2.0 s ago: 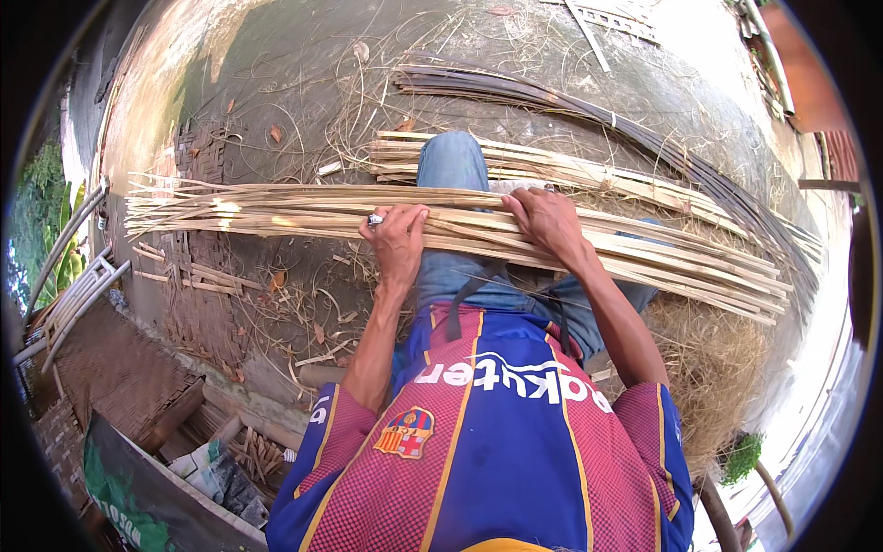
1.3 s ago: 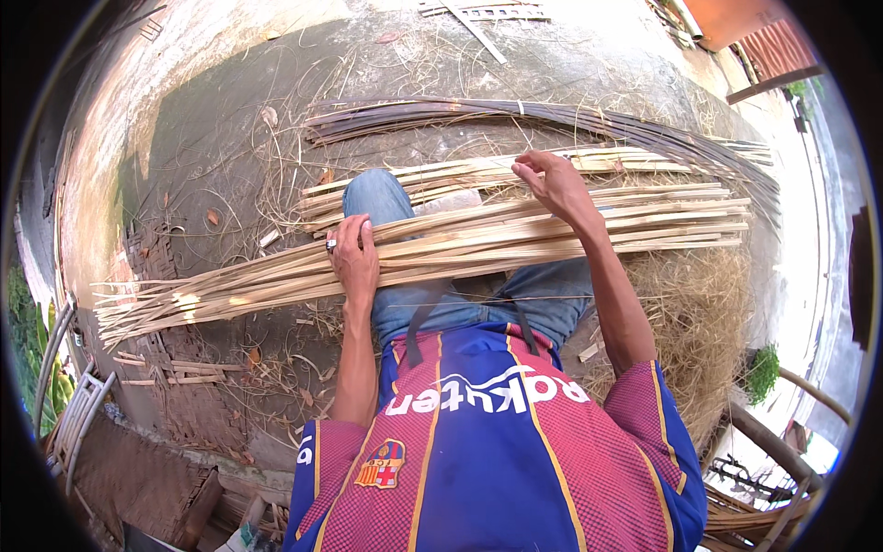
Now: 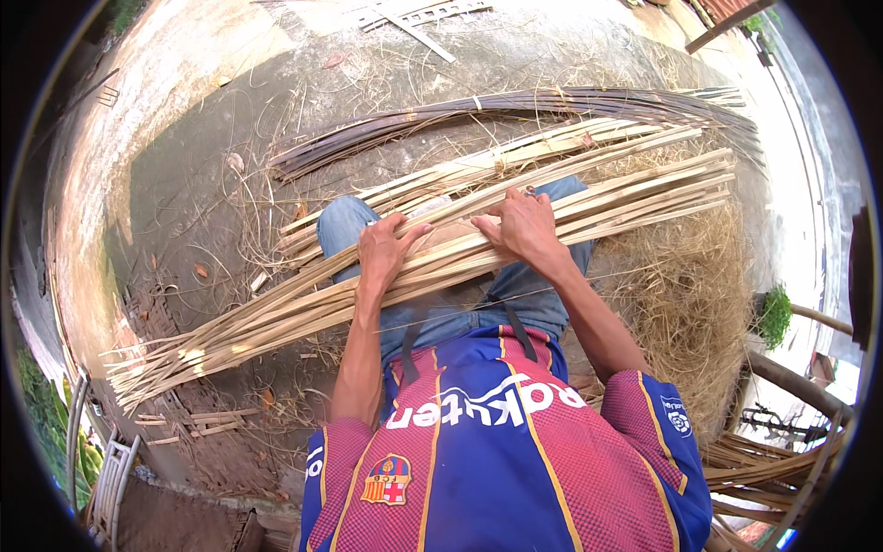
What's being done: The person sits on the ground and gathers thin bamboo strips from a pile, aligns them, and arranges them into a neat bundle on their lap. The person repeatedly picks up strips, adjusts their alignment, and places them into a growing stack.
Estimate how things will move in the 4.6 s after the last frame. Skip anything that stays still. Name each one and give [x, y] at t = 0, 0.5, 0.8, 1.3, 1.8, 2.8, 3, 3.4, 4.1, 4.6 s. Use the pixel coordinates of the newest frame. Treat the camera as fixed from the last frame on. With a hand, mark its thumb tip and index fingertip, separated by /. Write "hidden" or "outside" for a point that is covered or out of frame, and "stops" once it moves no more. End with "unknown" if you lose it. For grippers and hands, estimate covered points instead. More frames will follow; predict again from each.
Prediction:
bundle of pale bamboo strips: [444, 262] [434, 264] [441, 266] [468, 249] [475, 247] [477, 249] [477, 245] [491, 231] [524, 213] [529, 218]
left hand: [428, 228]/[406, 230] [417, 209]/[398, 212] [395, 179]/[379, 186] [400, 189]/[384, 198] [417, 206]/[398, 212] [390, 190]/[375, 197] [393, 195]/[376, 203] [422, 231]/[402, 237] [425, 247]/[398, 235] [426, 245]/[399, 237]
right hand: [476, 224]/[492, 216] [487, 196]/[493, 196] [570, 137]/[572, 145] [807, 173]/[801, 169] [829, 336]/[829, 346] [702, 116]/[690, 117] [805, 158]/[798, 148] [762, 221]/[767, 235] [730, 139]/[710, 145] [724, 144]/[715, 174]

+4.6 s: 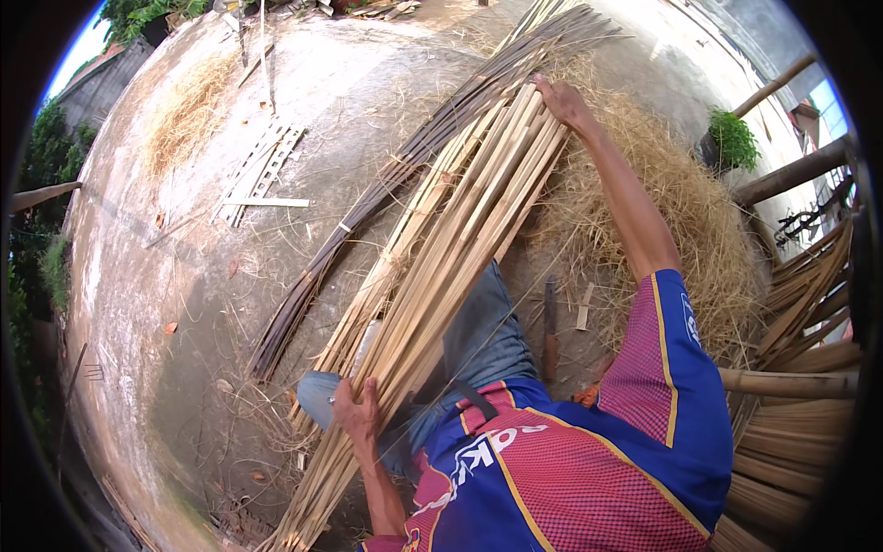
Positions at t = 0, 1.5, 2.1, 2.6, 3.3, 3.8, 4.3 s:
bundle of pale bamboo strips: [418, 310] [410, 317] [414, 318] [412, 326] [408, 330] [403, 335] [402, 338]
right hand: [536, 74]/[553, 107] [535, 123]/[540, 127] [540, 107]/[557, 116] [528, 129]/[536, 127] [506, 94]/[525, 120] [492, 138]/[502, 138] [486, 137]/[498, 143]

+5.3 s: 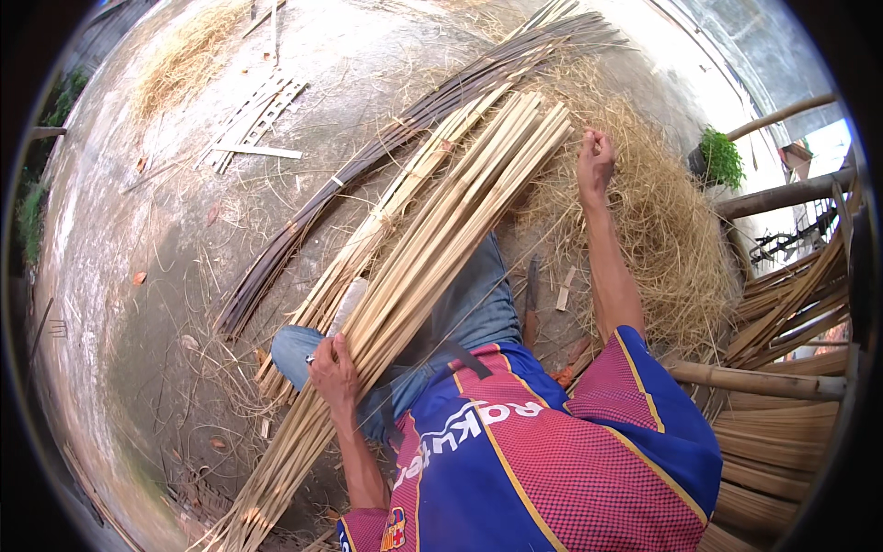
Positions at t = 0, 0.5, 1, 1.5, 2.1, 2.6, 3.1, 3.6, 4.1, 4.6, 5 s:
bundle of pale bamboo strips: [397, 290] [397, 290] [398, 292] [390, 312] [388, 321] [334, 392] [333, 395] [324, 399] [311, 417] [326, 407] [326, 405]
left hand: [338, 338]/[339, 348] [332, 335]/[338, 351] [330, 335]/[336, 352] [331, 336]/[336, 346] [335, 342]/[339, 352] [278, 396]/[279, 385] [292, 475]/[290, 451] [283, 469]/[273, 437] [278, 473]/[268, 443] [282, 458]/[281, 439] [281, 456]/[279, 436]
right hand: [589, 131]/[584, 135] [550, 152]/[553, 152] [575, 106]/[575, 109] [466, 254]/[466, 239] [477, 244]/[478, 228] [579, 154]/[572, 145] [643, 17]/[660, 39] [320, 305]/[323, 288] [325, 355]/[341, 337] [346, 344]/[350, 328] [343, 332]/[344, 322]

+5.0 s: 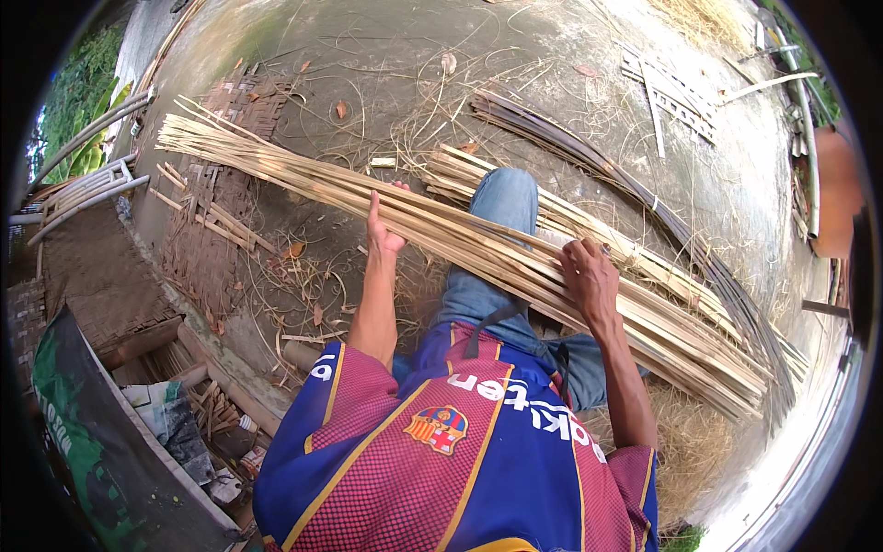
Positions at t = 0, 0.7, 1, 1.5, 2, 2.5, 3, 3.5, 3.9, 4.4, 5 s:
bundle of pale bamboo strips: [462, 240] [471, 246] [470, 247] [465, 248] [478, 210] [490, 195] [491, 209] [480, 225] [592, 262] [624, 242] [586, 245]
left hand: [372, 190]/[392, 183] [370, 190]/[390, 185] [373, 189]/[389, 186] [373, 192]/[390, 187] [417, 170]/[427, 172] [661, 239]/[668, 238] [408, 240]/[441, 281] [308, 161]/[333, 138] [286, 153]/[303, 133] [270, 150]/[284, 129] [341, 204]/[349, 195]
right hand: [561, 256]/[569, 255] [555, 284]/[555, 268] [520, 269]/[524, 257] [543, 229]/[542, 229] [480, 291]/[481, 291] [587, 206]/[580, 183] [670, 273]/[659, 255] [692, 315]/[687, 304] [701, 301]/[693, 295] [727, 270]/[721, 262] [677, 243]/[669, 235]

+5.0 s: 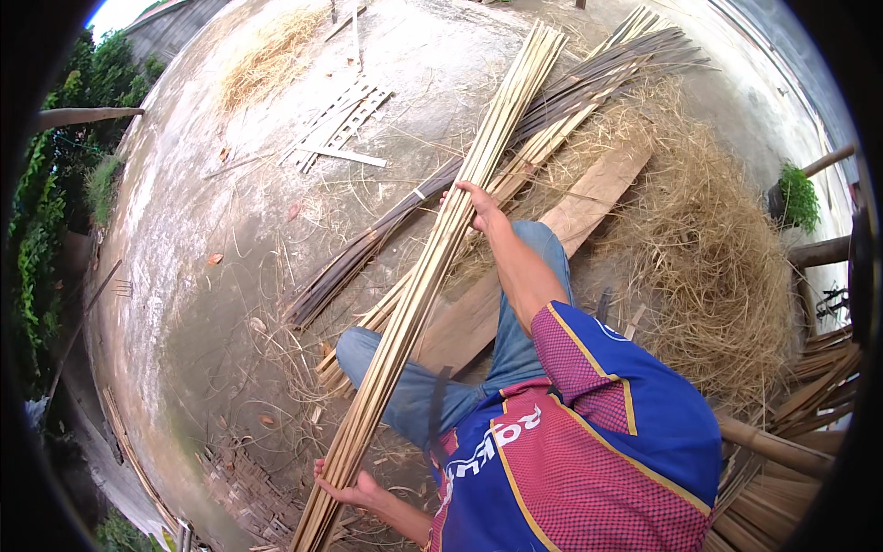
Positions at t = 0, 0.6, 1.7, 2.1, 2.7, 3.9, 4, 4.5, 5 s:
bundle of pale bamboo strips: [414, 304] [425, 298] [403, 358] [399, 352] [369, 389] [426, 298] [425, 299] [420, 272] [401, 300]
left hand: [310, 477]/[308, 468] [332, 463]/[329, 454] [402, 365]/[433, 348] [333, 526]/[345, 495] [313, 500]/[312, 472] [315, 477]/[317, 469] [318, 473]/[321, 468] [335, 469]/[335, 465] [329, 417]/[331, 408]
right hand: [456, 182]/[447, 188] [411, 280]/[404, 290] [469, 183]/[464, 193] [476, 158]/[467, 168] [395, 230]/[395, 222] [459, 217]/[452, 223] [449, 223]/[447, 228] [425, 213]/[429, 213] [453, 193]/[460, 196]

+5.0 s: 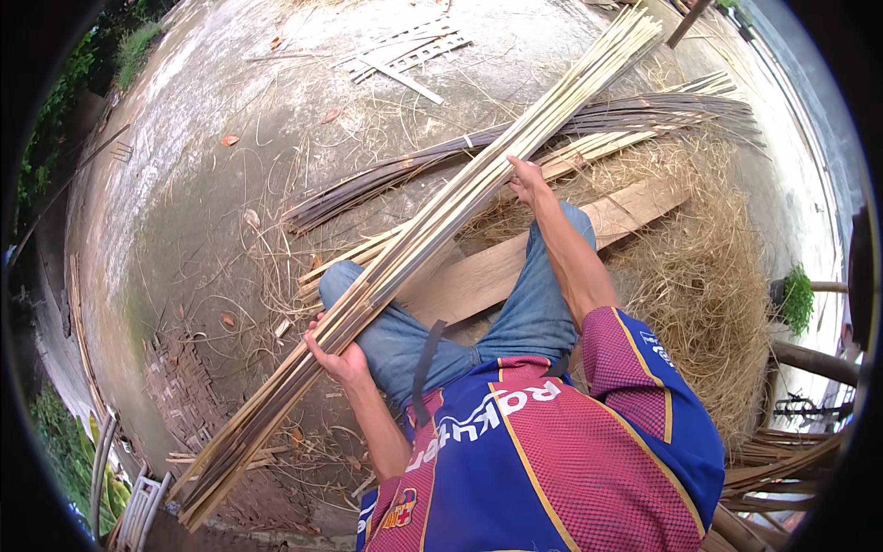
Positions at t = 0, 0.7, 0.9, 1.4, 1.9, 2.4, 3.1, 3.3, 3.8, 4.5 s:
bundle of pale bamboo strips: [428, 235] [339, 327] stops
single thin bamboo strip: hidden hidden hidden [364, 335] [370, 344] [371, 351] [370, 348] [371, 349] [379, 342] [382, 339]
left hand: [306, 334]/[310, 326] [319, 354]/[328, 338] [324, 375]/[338, 366] [322, 372]/[338, 372] [333, 382]/[341, 375] [333, 387]/[342, 384] [329, 402]/[344, 400] [353, 375]/[367, 375] stops
right hand: [506, 155]/[509, 161] [368, 295]/[366, 287] [373, 292]/[373, 287] [382, 316]/[371, 302] [379, 322]/[380, 309] [385, 329]/[393, 325] [387, 334]/[388, 322] [387, 336]/[388, 323] [400, 335]/[394, 329] [376, 242]/[373, 235]

